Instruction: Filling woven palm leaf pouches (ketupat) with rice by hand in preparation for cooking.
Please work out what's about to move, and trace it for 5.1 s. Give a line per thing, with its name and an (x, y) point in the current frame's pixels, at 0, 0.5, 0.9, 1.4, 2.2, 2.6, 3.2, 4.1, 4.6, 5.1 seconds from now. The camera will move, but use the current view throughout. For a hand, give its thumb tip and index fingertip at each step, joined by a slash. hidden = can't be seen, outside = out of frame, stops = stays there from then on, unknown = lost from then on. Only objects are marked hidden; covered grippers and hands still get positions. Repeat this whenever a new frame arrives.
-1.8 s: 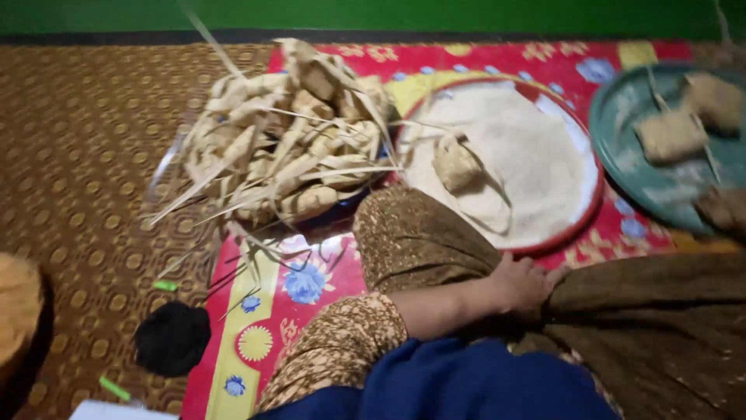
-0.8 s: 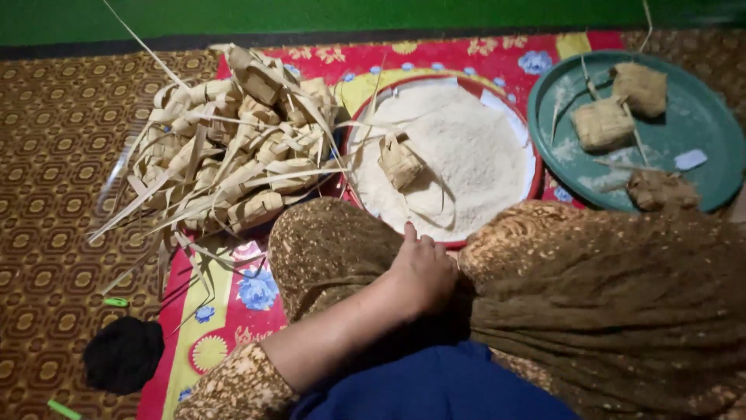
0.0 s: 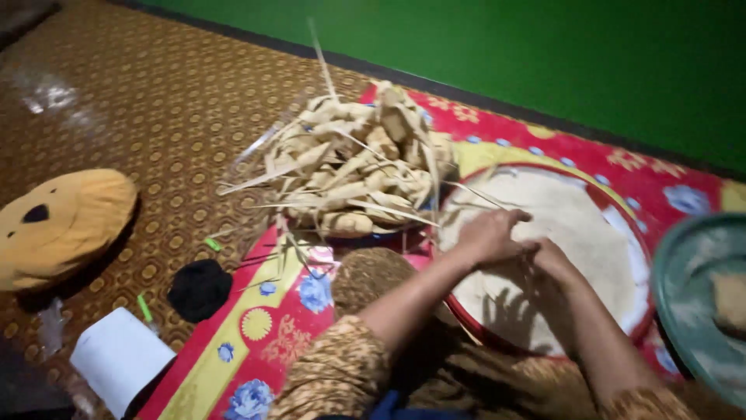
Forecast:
woven palm leaf pouch: (496, 235) (505, 234) (538, 225) (529, 225) (530, 235) (532, 232) (529, 249) stops
left hand: (537, 245)/(525, 218) (502, 223)/(481, 215) (556, 237)/(527, 200) (544, 235)/(536, 208) (553, 248)/(521, 202) (562, 249)/(548, 209) (543, 262)/(546, 223) (554, 264)/(541, 229) stops
right hand: (526, 254)/(520, 263) (546, 224)/(530, 219) (579, 252)/(575, 238) (541, 257)/(528, 264) (543, 225)/(541, 217) (597, 236)/(590, 229) (600, 236)/(586, 236) (585, 253)/(585, 259) (616, 210)/(593, 209) (578, 257)/(579, 257)

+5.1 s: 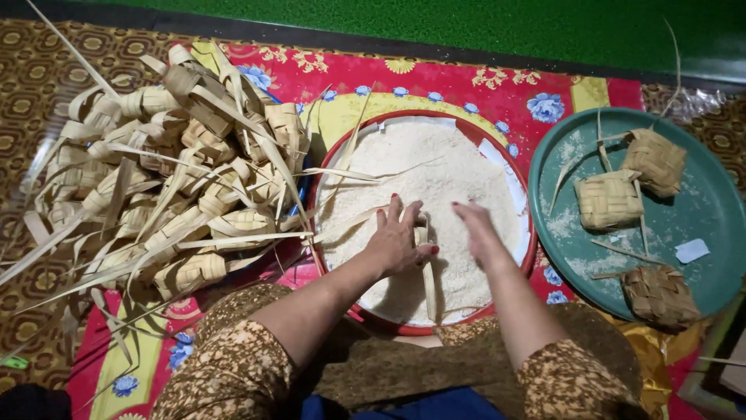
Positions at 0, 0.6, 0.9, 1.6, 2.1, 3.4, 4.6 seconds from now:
woven palm leaf pouch: (417, 236) (416, 239) (418, 236) (417, 235) (416, 236) (394, 237) (413, 234)
left hand: (441, 250)/(419, 205) (436, 249)/(419, 206) (440, 250)/(418, 204) (441, 248)/(419, 203) (437, 250)/(421, 202) (465, 263)/(488, 232) (439, 248)/(428, 206)
right hand: (461, 207)/(462, 203) (506, 166)/(479, 168) (493, 171)/(486, 168) (501, 165)/(470, 157) (433, 204)/(424, 189) (445, 192)/(435, 186) (445, 210)/(447, 212)

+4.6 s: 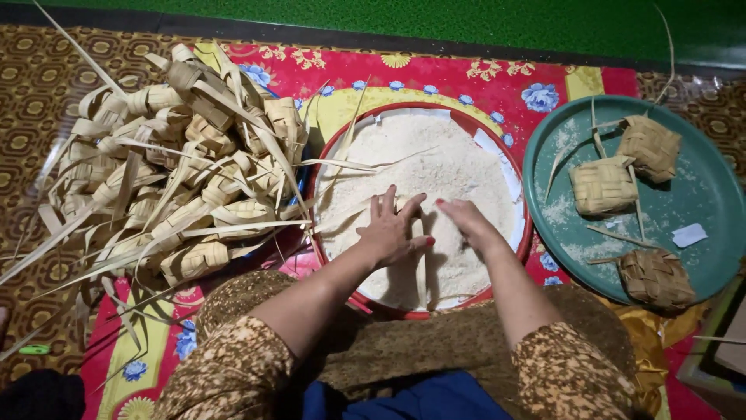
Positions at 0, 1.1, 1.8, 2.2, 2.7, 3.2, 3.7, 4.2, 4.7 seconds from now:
left hand: (435, 238)/(425, 198) (427, 251)/(413, 201) (425, 252)/(413, 202) (428, 250)/(415, 200) (424, 241)/(411, 200) (426, 234)/(410, 191) (429, 247)/(411, 194) stops
right hand: (442, 202)/(445, 205) (445, 194)/(454, 185) (432, 188)/(433, 183) (442, 197)/(459, 191) (432, 194)/(449, 193) (431, 193)/(452, 191) (425, 197)/(441, 193) (421, 196)/(436, 190) (419, 200)/(436, 191)

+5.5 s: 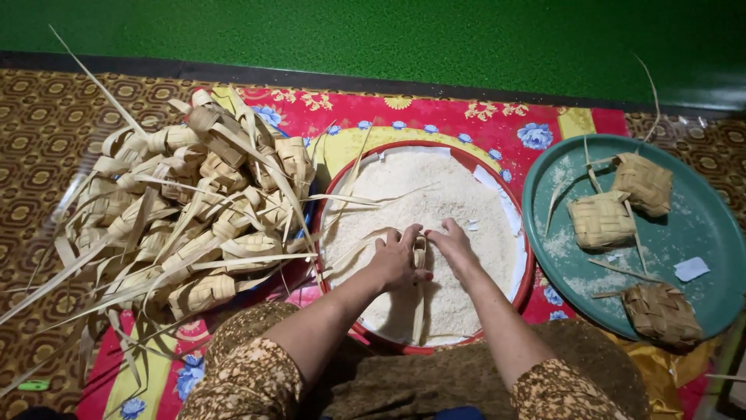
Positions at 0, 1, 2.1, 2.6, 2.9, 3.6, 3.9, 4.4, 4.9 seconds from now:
left hand: (428, 277)/(419, 230) (435, 276)/(419, 227) (433, 289)/(415, 229) stops
right hand: (424, 234)/(440, 225) (481, 239)/(483, 238) (446, 233)/(447, 239) (490, 190)/(465, 191) (489, 190)/(463, 195) (455, 220)/(448, 226) (486, 192)/(461, 187) (487, 186)/(457, 190) (431, 235)/(453, 229)

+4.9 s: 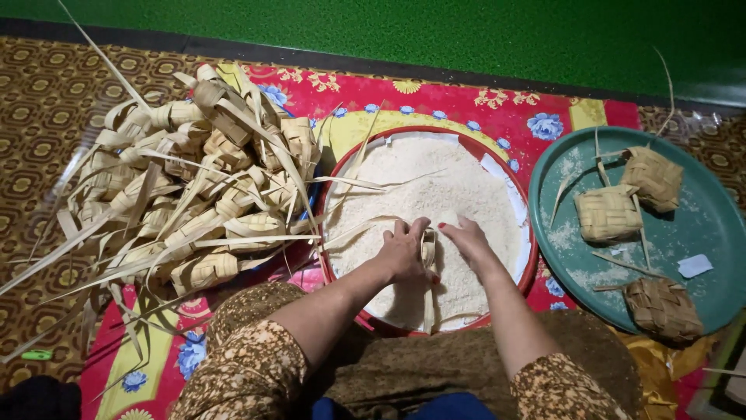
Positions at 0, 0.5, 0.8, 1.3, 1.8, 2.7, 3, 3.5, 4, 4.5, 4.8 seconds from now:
right hand: (436, 225)/(457, 219) (435, 224)/(458, 220) (435, 223)/(459, 220) (435, 224)/(459, 219) (432, 223)/(457, 221) (485, 189)/(469, 184) (486, 184)/(469, 179) (436, 226)/(445, 227) (485, 187)/(470, 178) (503, 177)/(474, 175) (464, 211)/(462, 214)

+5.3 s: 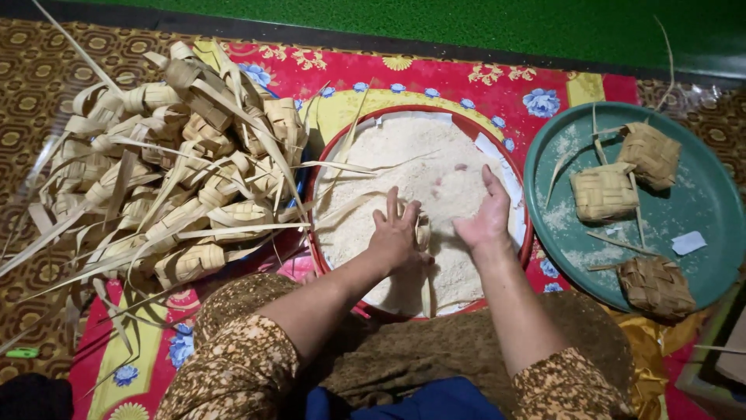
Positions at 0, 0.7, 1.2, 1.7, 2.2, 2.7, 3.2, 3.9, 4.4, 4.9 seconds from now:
left hand: (434, 261)/(416, 209) (428, 259)/(415, 208) (424, 254)/(407, 197) (425, 258)/(408, 198) (432, 259)/(421, 203) (434, 263)/(420, 208) (432, 258)/(416, 204) (432, 256)/(422, 201) (433, 259)/(423, 205) (437, 258)/(419, 214)
right hand: (484, 169)/(463, 164) (498, 167)/(479, 170) (450, 180)/(447, 171) (480, 159)/(459, 162) (450, 191)/(440, 194) (505, 156)/(479, 154) (429, 221)/(422, 209) (490, 204)/(490, 213) (472, 173)/(460, 170) (491, 162)/(457, 161)

